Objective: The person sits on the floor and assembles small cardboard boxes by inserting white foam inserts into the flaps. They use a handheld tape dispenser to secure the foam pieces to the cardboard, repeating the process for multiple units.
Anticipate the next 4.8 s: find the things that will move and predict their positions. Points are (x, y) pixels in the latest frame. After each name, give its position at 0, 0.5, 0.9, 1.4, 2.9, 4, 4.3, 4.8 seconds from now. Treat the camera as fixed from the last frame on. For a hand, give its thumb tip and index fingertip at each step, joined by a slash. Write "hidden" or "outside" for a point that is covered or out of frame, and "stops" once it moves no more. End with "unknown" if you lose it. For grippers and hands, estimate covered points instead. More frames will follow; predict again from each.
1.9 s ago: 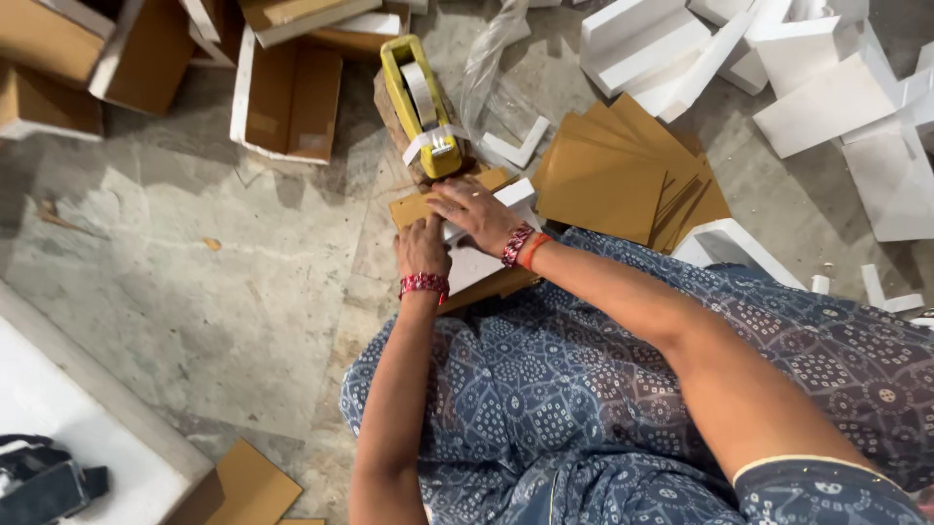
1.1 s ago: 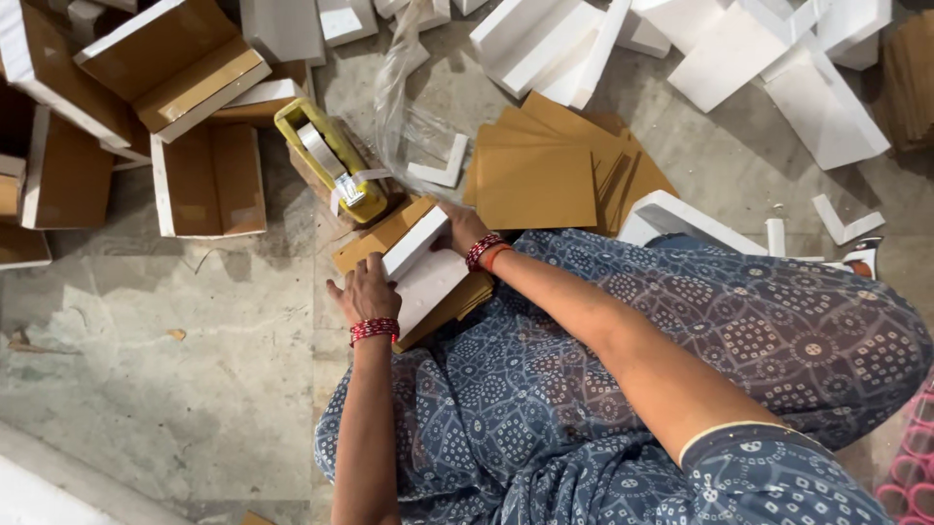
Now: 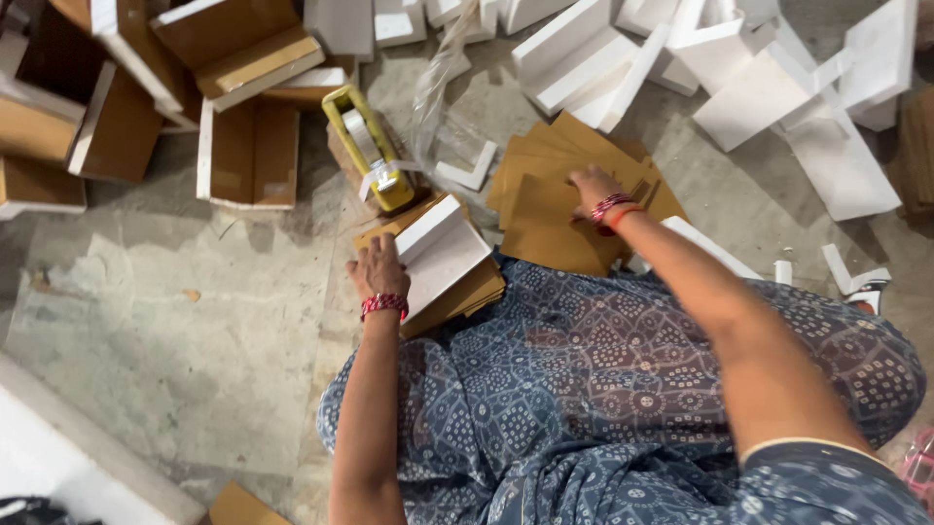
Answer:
white L-shaped foam piece: (441, 254) (430, 232) (415, 237) (422, 228) (411, 242) (404, 244) (406, 243) (426, 232)
brown cardboard sheet: (558, 226) (437, 285) (429, 279) (441, 260) (425, 281) (425, 272) (427, 272) (438, 266)
left hand: (397, 268)/(389, 244) (413, 251)/(403, 235) (407, 263)/(401, 234) (394, 252)/(394, 232) (413, 257)/(409, 233) (410, 254)/(407, 230) (412, 252)/(406, 229) (390, 254)/(378, 233)
right hand: (571, 220)/(574, 185) (433, 261)/(430, 261) (423, 248)/(414, 244) (455, 210)/(433, 209) (445, 258)/(451, 255) (426, 225)/(435, 216) (422, 210)/(421, 206) (475, 230)/(449, 201)

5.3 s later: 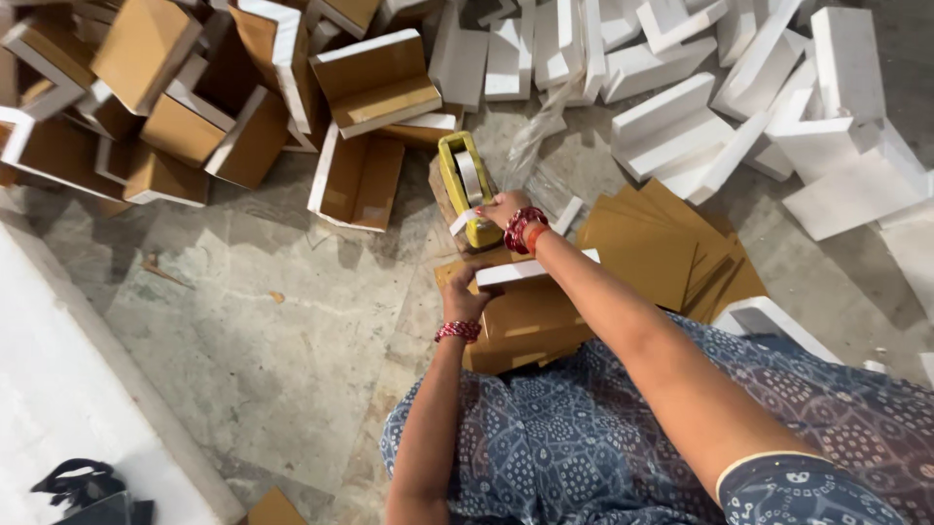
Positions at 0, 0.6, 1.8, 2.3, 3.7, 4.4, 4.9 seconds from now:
white L-shaped foam piece: (525, 270) (546, 268) (548, 257) (545, 268) (479, 275) stops
brown cardboard sheet: (528, 306) (566, 299) (530, 302) (536, 309) (485, 314) (495, 310) (497, 303)
left hand: (500, 293)/(487, 269) (499, 295)/(497, 267) (500, 287)/(474, 263) (499, 293)/(488, 276) (476, 285)/(480, 262) (484, 287)/(487, 265) (484, 286)/(485, 261)
right hand: (474, 210)/(488, 213) (508, 299)/(510, 303) (493, 255)/(501, 256) (514, 292)/(512, 265) (510, 285)/(509, 289) (521, 264)/(519, 268) (483, 255)/(496, 253)

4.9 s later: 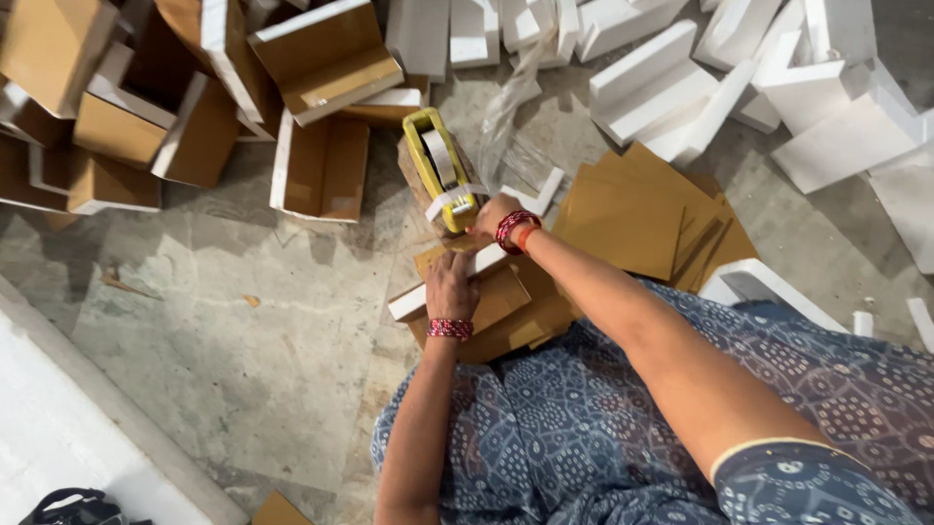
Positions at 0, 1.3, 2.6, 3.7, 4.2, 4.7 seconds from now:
white L-shaped foam piece: (473, 264) (513, 240) (532, 232) (547, 230) (522, 253) hidden
brown cardboard sheet: (490, 295) (528, 275) (532, 283) (530, 280) (533, 291) hidden
left hand: (475, 278)/(472, 253) (485, 267)/(469, 243) (487, 269)/(478, 254) (483, 276)/(480, 251) (504, 287)/(488, 260) (478, 304)/(444, 245)
right hand: (472, 239)/(486, 235) (474, 181)/(475, 174) (510, 264)/(512, 274) (488, 243)/(501, 234) (537, 244)/(530, 238) (587, 42)/outside

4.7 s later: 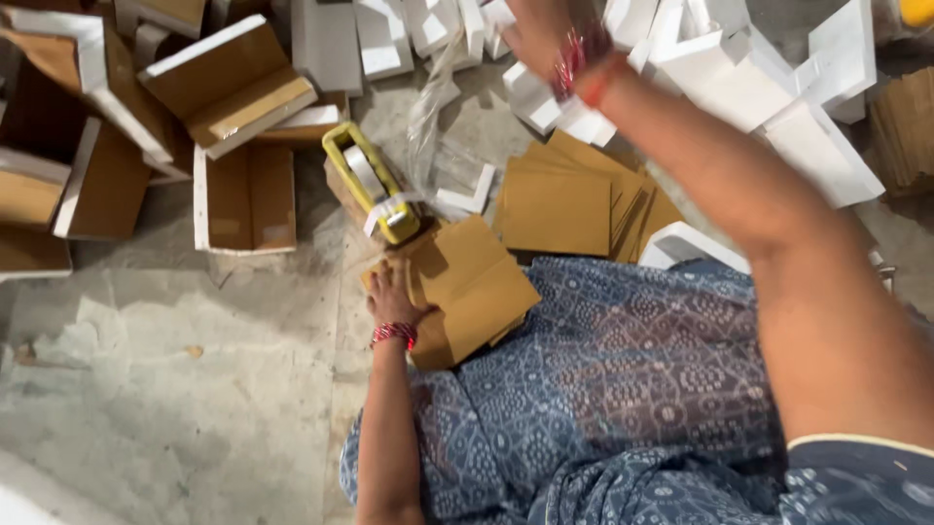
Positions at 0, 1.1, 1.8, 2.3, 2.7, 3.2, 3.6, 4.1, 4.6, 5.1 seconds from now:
white L-shaped foam piece: (587, 114) (549, 295) (512, 324) (460, 315) (477, 288) (489, 273) (487, 274) (480, 279) (467, 273) (455, 261)
brown cardboard sheet: (467, 280) (468, 283) (459, 270) (444, 263) hidden hidden hidden hidden hidden hidden
brown cardboard sheet: (555, 210) (555, 210) (555, 210) (555, 210) (555, 210) (581, 210) (574, 219) (570, 220) (530, 273) (464, 307)
left hand: (440, 312)/(401, 257) (459, 320)/(425, 265) (423, 282)/(403, 270) (421, 273)/(417, 259) (454, 297)/(441, 262) (439, 291)/(436, 256) (438, 291)/(434, 255) (431, 288)/(431, 253) (435, 284)/(433, 253) (451, 278)/(436, 260)
right hand: (519, 54)/(521, 7) (585, 254)/(561, 250) (546, 274)/(533, 274) (498, 257)/(468, 236) (466, 241)/(456, 229) (582, 234)/(576, 176) (578, 243)/(570, 195) (578, 225)/(590, 185) (562, 248)/(563, 247) (473, 278)/(468, 270)

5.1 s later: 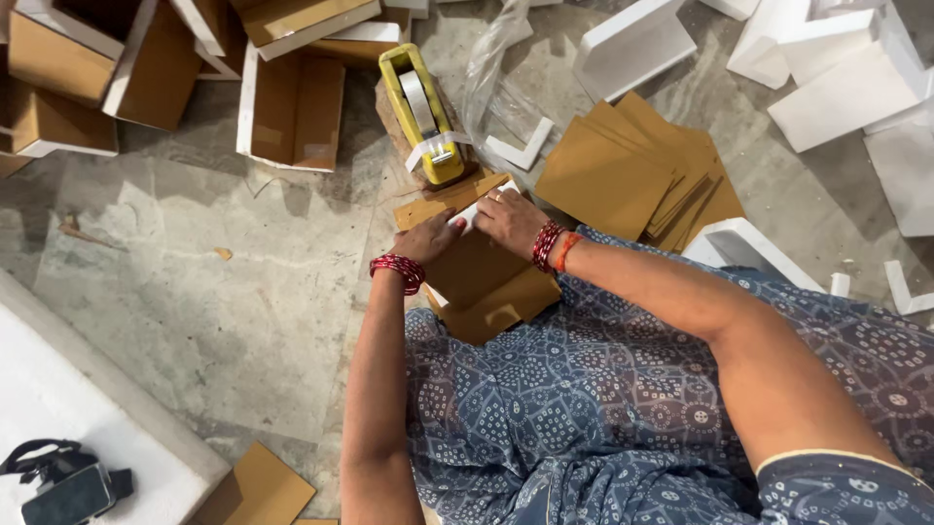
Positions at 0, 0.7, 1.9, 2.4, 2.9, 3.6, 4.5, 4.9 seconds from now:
white L-shaped foam piece: (470, 216) (467, 210) (454, 215) (459, 220) (459, 221) (448, 219) (485, 196) (513, 191)
brown cardboard sheet: (473, 265) (484, 247) (461, 259) (473, 259) (478, 253) (472, 253) (492, 234) (507, 243)
left hand: (464, 234)/(451, 213) (438, 234)/(440, 217) (455, 228)/(450, 206) (461, 235)/(456, 211) (466, 235)/(457, 210) (461, 228)/(447, 206) (460, 221)/(444, 197) (468, 220)/(456, 199)
right hand: (487, 237)/(482, 228) (492, 202)/(470, 182) (490, 236)/(489, 236) (489, 229)/(502, 213) (445, 171)/(457, 180) (466, 188)/(469, 176) (432, 131)/(448, 133) (474, 219)/(476, 223)

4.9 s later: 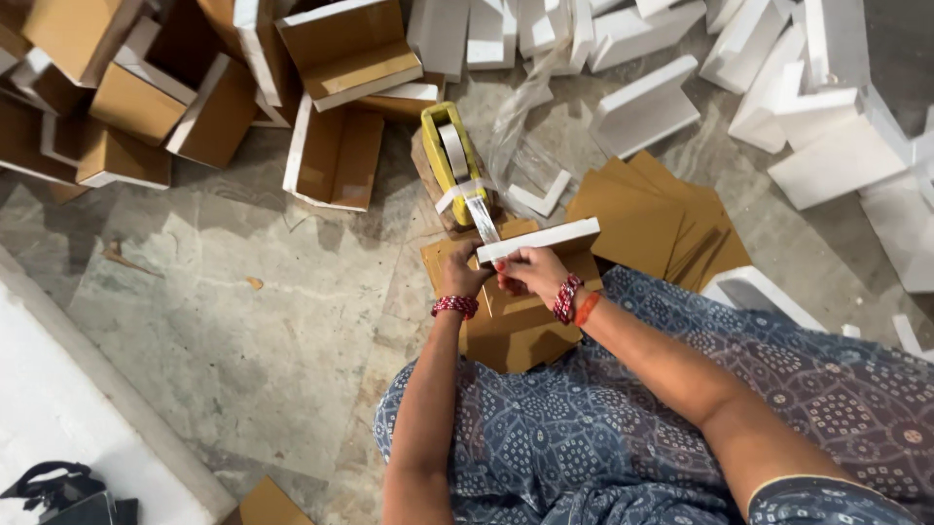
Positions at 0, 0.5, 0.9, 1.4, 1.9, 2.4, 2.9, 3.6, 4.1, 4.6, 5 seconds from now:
white L-shaped foam piece: (539, 239) (542, 246) (538, 247) (551, 246) (534, 242) (513, 205) (467, 251) (475, 255) stops
brown cardboard sheet: (534, 289) (562, 278) (525, 293) (530, 290) (526, 285) (514, 261) (489, 280) (496, 287) (495, 294) (499, 291) (499, 284)
left hand: (494, 266)/(483, 245) (501, 279)/(494, 252) (477, 270)/(476, 259) (481, 269)/(486, 260) (480, 271)/(479, 254) (485, 248)/(473, 242) (474, 253)/(482, 228) (481, 260)/(481, 236) stops
right hand: (502, 265)/(503, 268) (507, 279)/(504, 281) (501, 265)/(513, 268) (474, 235)/(487, 238) (484, 244)/(494, 223) (523, 241)/(547, 230) (514, 217)/(524, 219) (474, 207)/(485, 209) (511, 267)/(518, 254) (498, 212)/(499, 211) (471, 216)/(486, 218)

